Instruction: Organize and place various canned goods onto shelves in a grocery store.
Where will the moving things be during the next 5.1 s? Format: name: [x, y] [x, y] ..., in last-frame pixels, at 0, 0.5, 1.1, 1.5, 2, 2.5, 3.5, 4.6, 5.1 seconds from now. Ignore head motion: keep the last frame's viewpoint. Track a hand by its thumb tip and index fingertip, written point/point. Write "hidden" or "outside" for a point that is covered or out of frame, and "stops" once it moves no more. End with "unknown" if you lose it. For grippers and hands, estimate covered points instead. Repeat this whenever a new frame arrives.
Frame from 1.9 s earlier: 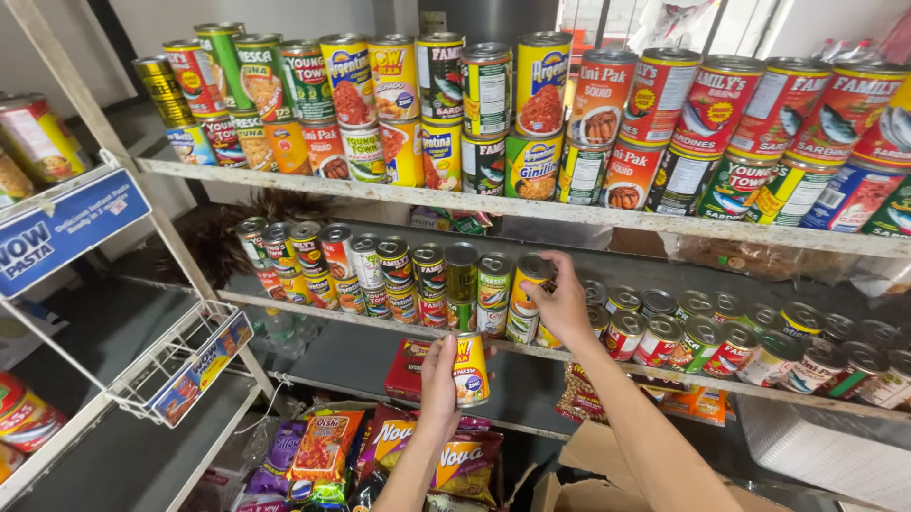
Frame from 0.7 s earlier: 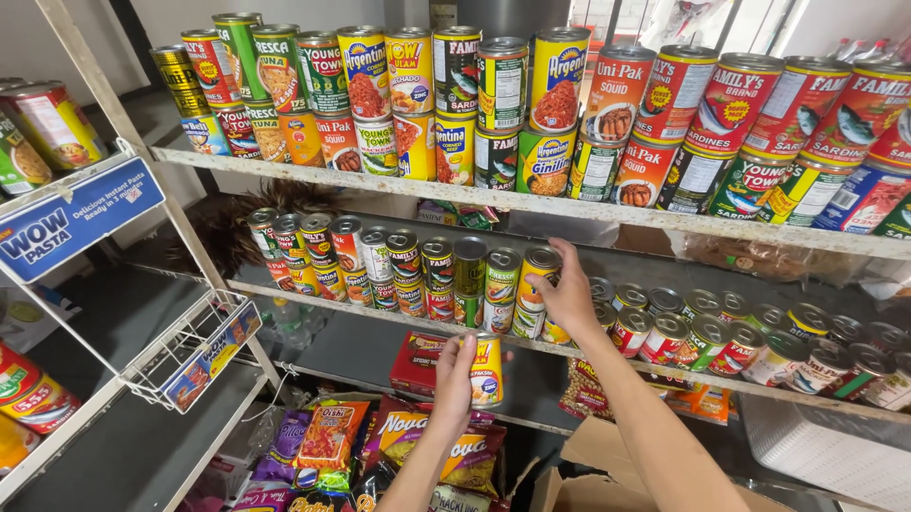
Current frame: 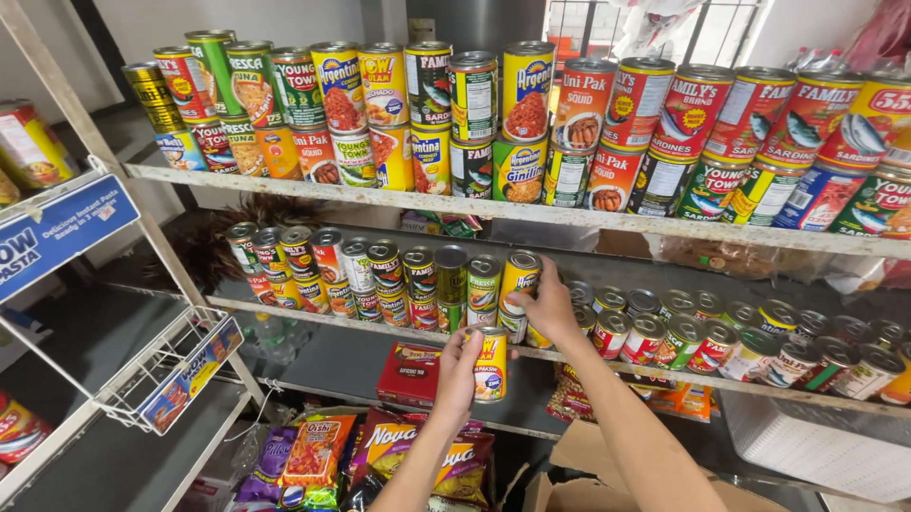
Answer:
yellow Wow Ulam can: [488, 364] [483, 367] [511, 359] [565, 355] [578, 321] [561, 286] [557, 285] [559, 285] hidden
left hand: [477, 331]/[486, 327] [472, 334]/[482, 331] [496, 329]/[511, 322] [554, 332]/[565, 318] [546, 325]/[554, 310] [520, 330]/[531, 317] [520, 341]/[527, 327] [435, 502]/[445, 466] outside
right hand: [511, 295]/[534, 255] [513, 297]/[536, 258] [562, 329]/[564, 319] [562, 386]/[570, 349] [564, 350]/[575, 317] [546, 302]/[564, 272] [548, 307]/[566, 277] [523, 455]/[491, 446] outside

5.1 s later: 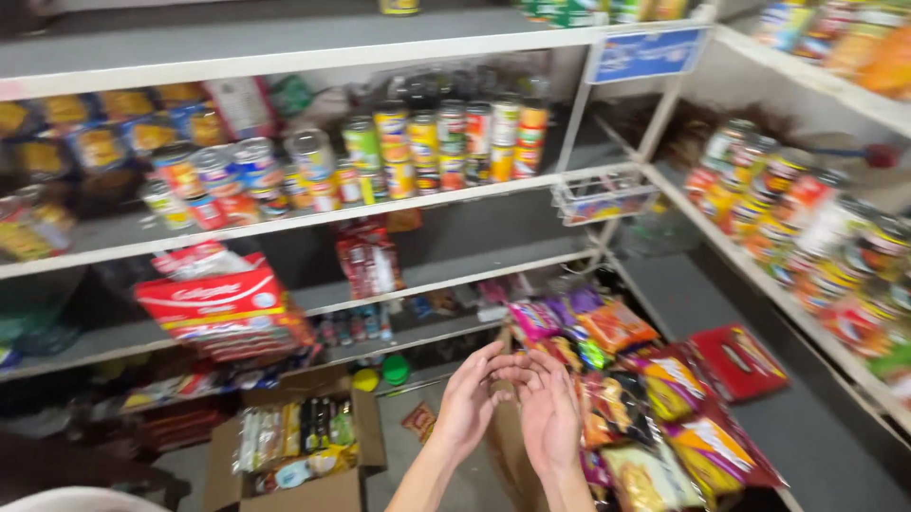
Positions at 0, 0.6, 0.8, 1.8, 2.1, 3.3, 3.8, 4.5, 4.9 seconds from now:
white and green Young's Town can: [167, 203] [167, 203] [167, 203] [167, 203] [167, 203] [201, 230] [189, 235] [169, 243] [252, 275]
red-orange Uni-Pak can: hidden [123, 169] [123, 169] [123, 169] [123, 169] [152, 191] [152, 199] [65, 208] [218, 263]
left hand: [481, 359]/[500, 344] [239, 374]/[259, 354] [207, 383]/[229, 361] [186, 315]/[199, 300] [132, 271]/[139, 256] [160, 213]/[142, 180] [182, 213]/[141, 189] [103, 212]/[52, 208] [210, 256]/[227, 241]
right hand: [560, 370]/[532, 353] [298, 355]/[275, 352] [263, 358]/[240, 357] [225, 293]/[202, 297] [157, 269]/[153, 257] [206, 256]/[195, 242] unknown

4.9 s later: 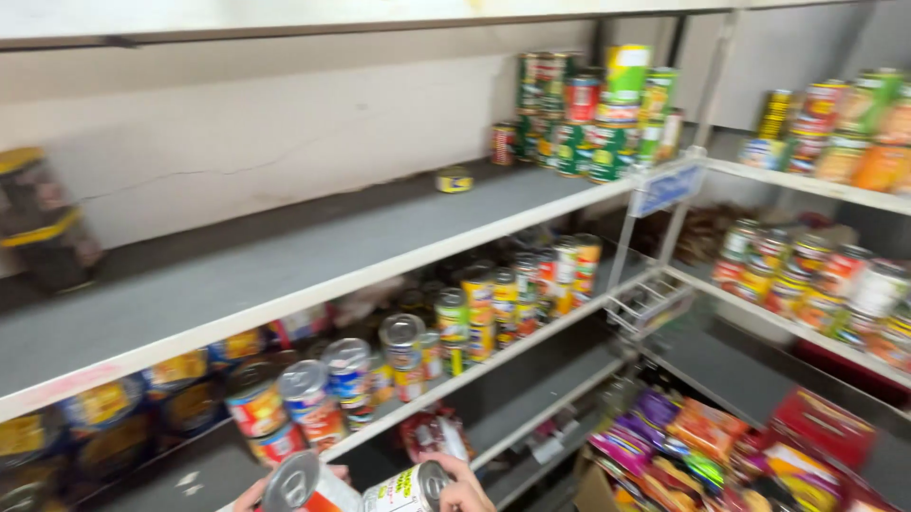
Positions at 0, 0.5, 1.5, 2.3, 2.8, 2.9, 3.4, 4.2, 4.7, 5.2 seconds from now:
white and green Young's Town can: [407, 492] outside outside outside outside outside outside outside outside outside
red-orange Uni-Pak can: [309, 488] outside outside outside outside outside outside outside outside outside
left hand: [294, 482]/[302, 455] [667, 479]/[662, 445] outside outside outside outside outside outside outside outside
right hand: [433, 497]/[448, 502] outside outside outside outside outside outside outside outside outside

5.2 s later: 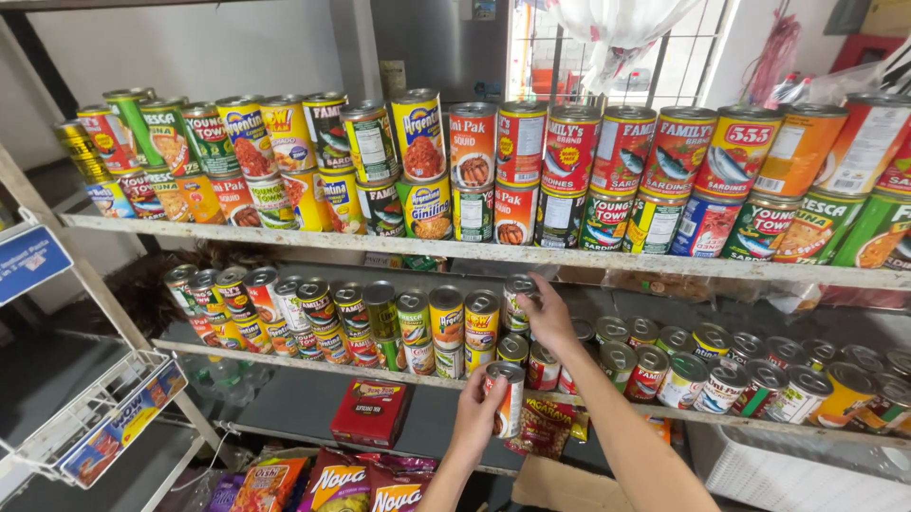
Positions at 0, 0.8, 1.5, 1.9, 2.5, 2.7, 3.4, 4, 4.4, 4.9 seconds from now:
red-orange Uni-Pak can: [504, 400] [502, 400] [517, 393] [535, 355] [525, 328] [524, 327] [518, 327] [519, 335] [519, 335] hidden
left hand: [504, 376]/[505, 364] [500, 379]/[501, 367] [518, 382]/[513, 360] [509, 378]/[505, 361] [521, 384]/[505, 348] [522, 382]/[507, 347] [522, 385]/[503, 348] [495, 425]/[487, 397] outside/[430, 488] outside
right hand: [518, 293]/[529, 271] [519, 298]/[536, 271] [517, 412]/[528, 361] [525, 374]/[546, 332] [516, 338]/[538, 302] [516, 337]/[539, 302] [511, 342]/[534, 309] [531, 426]/[533, 410] [476, 504]/[468, 486] outside

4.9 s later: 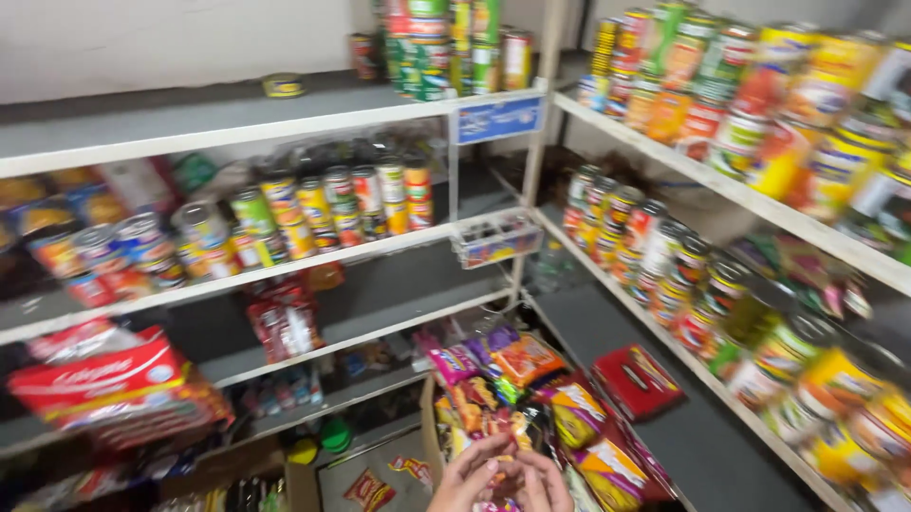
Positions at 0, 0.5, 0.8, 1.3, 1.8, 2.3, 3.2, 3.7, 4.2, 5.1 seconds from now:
green Fresca can: [252, 212] [252, 212] [252, 212] [252, 212] [252, 212] [252, 212] [252, 212] [252, 212] [245, 218] [278, 279]
yellow Argentina can with blue logo: [282, 199] [282, 199] [282, 199] [282, 199] [282, 199] [282, 199] [282, 199] [282, 199] [275, 201] [320, 257]
left hand: [493, 461]/[501, 436] [311, 464]/[325, 438] [189, 485]/[211, 458] outside outside/[117, 497] [170, 437]/[185, 419] [228, 306]/[221, 285] [253, 240]/[214, 212] [258, 223]/[227, 208] [273, 284]/[267, 265]
right hand: [533, 469]/[523, 453] [402, 458]/[387, 455] [302, 472]/[285, 472] [187, 511]/outside [208, 480]/[192, 488] [262, 419]/[247, 424] [290, 282]/[293, 275] [262, 207]/[272, 175] [258, 204]/[276, 167] [317, 241]/[351, 221]

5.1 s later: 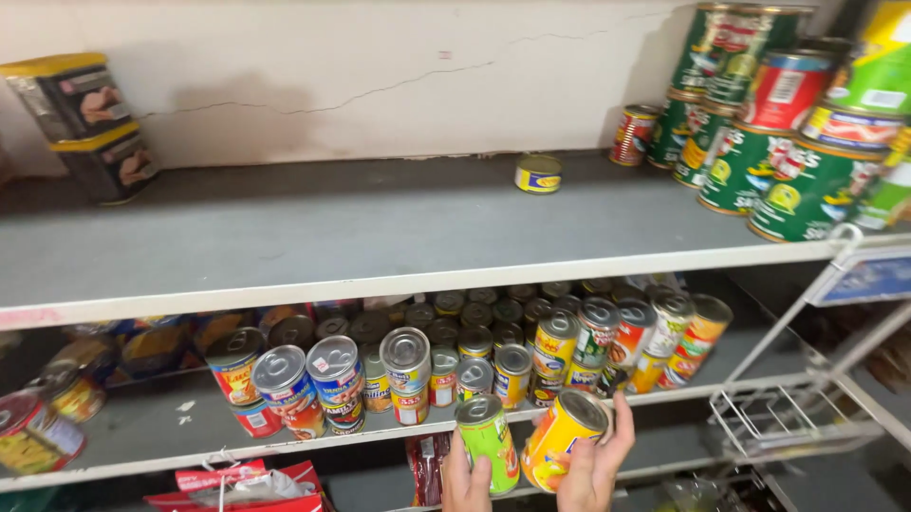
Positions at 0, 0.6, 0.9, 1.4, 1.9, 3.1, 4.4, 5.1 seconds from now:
green Fresca can: [488, 444] outside outside outside hidden hidden hidden hidden
yellow Argentina can with blue logo: [564, 441] outside outside outside hidden hidden hidden hidden
left hand: [486, 458]/[472, 414] outside outside outside unknown
right hand: [586, 441]/[621, 399] outside outside unknown

